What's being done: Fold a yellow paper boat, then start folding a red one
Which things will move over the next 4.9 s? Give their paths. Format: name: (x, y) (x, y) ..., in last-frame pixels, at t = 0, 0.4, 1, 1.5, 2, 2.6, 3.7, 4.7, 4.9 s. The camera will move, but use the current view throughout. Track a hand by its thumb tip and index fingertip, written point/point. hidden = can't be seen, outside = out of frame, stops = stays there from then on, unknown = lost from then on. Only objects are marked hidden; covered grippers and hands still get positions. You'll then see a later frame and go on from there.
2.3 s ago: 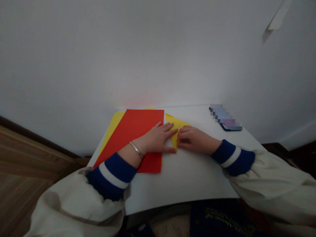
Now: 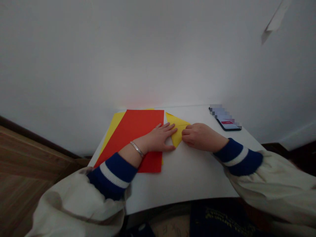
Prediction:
folded yellow paper: (177, 128) (178, 126) (178, 125) (177, 127) (177, 127) (178, 128) (176, 129) (176, 139) (177, 138)
right hand: (185, 140)/(187, 142) (183, 140)/(183, 141) (181, 146)/(181, 147) (182, 139)/(185, 140) (180, 138)/(181, 135) (179, 139)/(180, 121) (186, 125)/(186, 112) (178, 133)/(174, 117) (180, 131)/(176, 118)

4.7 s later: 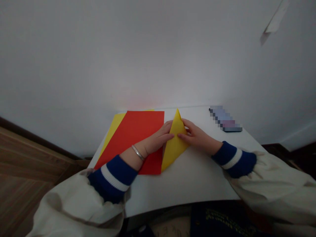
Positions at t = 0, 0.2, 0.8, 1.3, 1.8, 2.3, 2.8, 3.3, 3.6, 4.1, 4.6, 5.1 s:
folded yellow paper: (176, 140) (177, 140) (172, 131) (179, 131) (181, 130) (179, 128) (180, 130) (178, 132) (177, 134) (177, 133) stops
left hand: (176, 135)/(181, 124) (173, 134)/(180, 129) (171, 125)/(175, 121) (179, 136)/(181, 117) (178, 133)/(181, 117) (171, 131)/(179, 119) (168, 130)/(174, 123) (166, 130)/(171, 124) (162, 131)/(168, 124) (161, 132)/(167, 126) (163, 133)/(168, 127) (163, 134)/(169, 128)
right hand: (178, 135)/(174, 119) (180, 132)/(176, 120) (177, 135)/(175, 117) (177, 140)/(177, 113) (181, 137)/(180, 110) (183, 131)/(178, 117) (188, 131)/(183, 123) (189, 126)/(188, 124) (193, 131)/(190, 130) (191, 129)/(187, 131) (184, 136)/(182, 136) (186, 138)/(184, 141)

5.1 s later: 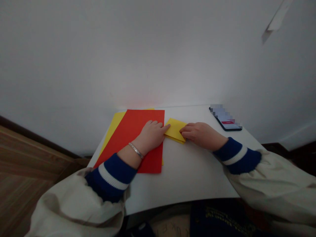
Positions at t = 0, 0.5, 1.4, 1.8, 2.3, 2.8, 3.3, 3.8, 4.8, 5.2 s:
left hand: (163, 132)/(169, 126) (166, 133)/(168, 129) (171, 136)/(171, 124) (174, 141)/(170, 125) (170, 135)/(171, 124) (170, 133)/(170, 124) (174, 140)/(177, 141) (173, 137)/(175, 128) (171, 135)/(171, 126) (172, 136)/(174, 126)
right hand: (186, 136)/(185, 139) (182, 138)/(182, 135) (181, 142)/(174, 131) (186, 143)/(177, 134) (188, 142)/(177, 133) (186, 140)/(178, 132) (190, 130)/(181, 127) (185, 133)/(178, 130) (184, 140)/(182, 140) (185, 137)/(183, 138)

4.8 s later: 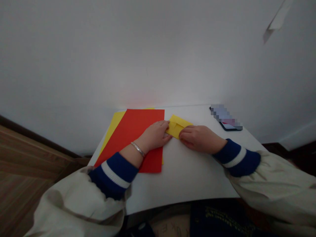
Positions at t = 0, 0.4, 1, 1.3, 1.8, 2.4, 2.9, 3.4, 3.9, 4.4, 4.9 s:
folded yellow paper: (177, 127) (177, 126) (177, 128) (177, 126) (175, 125) (173, 128) (174, 133) (179, 137) (177, 135) (176, 132) (176, 132)
left hand: (171, 135)/(171, 126) (172, 137)/(174, 126) (173, 132)/(179, 127) (172, 131)/(177, 127) (165, 132)/(169, 116) (165, 124)/(156, 109) (164, 124)/(165, 120) (172, 135)/(176, 127) (173, 139)/(171, 125) (175, 138)/(175, 127) (175, 148)/(175, 129)
right hand: (184, 141)/(182, 141) (185, 138)/(183, 138) (185, 134)/(183, 134) (185, 133)/(185, 135) (184, 136)/(186, 138) (185, 137)/(183, 137) (189, 131)/(183, 130) (185, 131)/(179, 124) (182, 136)/(179, 124) (182, 144)/(177, 139) (186, 138)/(182, 137)

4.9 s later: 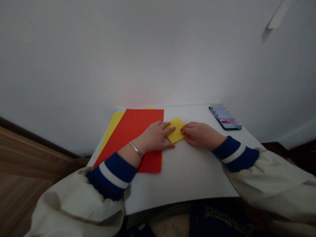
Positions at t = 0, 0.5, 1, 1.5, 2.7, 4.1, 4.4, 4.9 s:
folded yellow paper: (176, 131) (177, 131) (178, 136) (179, 140) (178, 140) (181, 137) stops
left hand: (175, 146)/(175, 128) (172, 136)/(176, 132) (174, 139)/(173, 140) (174, 138)/(167, 142) (170, 133)/(167, 136) (168, 134)/(164, 138) (167, 136)/(162, 139) (164, 138)/(163, 140)
right hand: (186, 137)/(182, 136) (183, 138)/(177, 135) (185, 139)/(178, 138) (182, 136)/(189, 140) (191, 137)/(197, 142) (184, 129)/(186, 130) stops

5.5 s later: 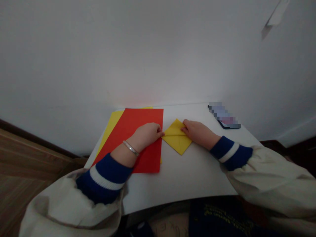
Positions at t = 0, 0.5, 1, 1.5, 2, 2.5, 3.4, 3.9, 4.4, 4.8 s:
folded yellow paper: (178, 136) (178, 137) (178, 138) (178, 138) (179, 140) (180, 140) (180, 140) (178, 141) (176, 142) (175, 143)
left hand: (163, 133)/(158, 135) (157, 133)/(160, 134) (173, 135)/(175, 119) (172, 133)/(173, 118) (175, 135)/(173, 118) (176, 134)/(177, 122) (177, 135)/(176, 123) (174, 139)/(174, 125) (169, 142)/(172, 127) (168, 142)/(171, 128)
right hand: (182, 128)/(183, 128) (181, 129)/(183, 129) (180, 128)/(182, 130) (180, 129)/(182, 129) (179, 130)/(180, 129) (180, 129)/(180, 129) (177, 134)/(177, 130) (182, 135)/(180, 131) (186, 136)/(189, 136) (188, 137)/(193, 140)

